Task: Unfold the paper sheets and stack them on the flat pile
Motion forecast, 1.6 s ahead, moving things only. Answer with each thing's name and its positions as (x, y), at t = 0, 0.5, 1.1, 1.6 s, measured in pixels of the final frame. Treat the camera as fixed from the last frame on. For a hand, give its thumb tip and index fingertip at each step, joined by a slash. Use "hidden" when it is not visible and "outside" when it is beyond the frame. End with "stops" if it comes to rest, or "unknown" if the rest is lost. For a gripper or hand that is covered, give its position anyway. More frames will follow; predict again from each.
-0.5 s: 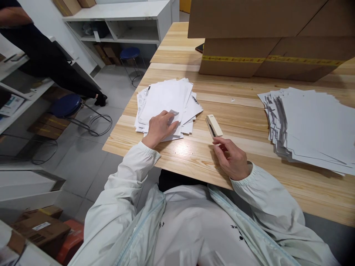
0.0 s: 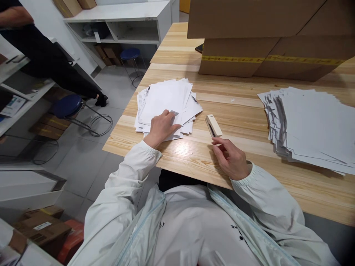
left hand: (178, 126)/(175, 117) (176, 122)/(174, 117) (169, 118)/(169, 121) (170, 118)/(172, 120)
right hand: (215, 147)/(212, 140) (213, 148)/(210, 141) (178, 118)/(177, 120) (177, 116)/(176, 121)

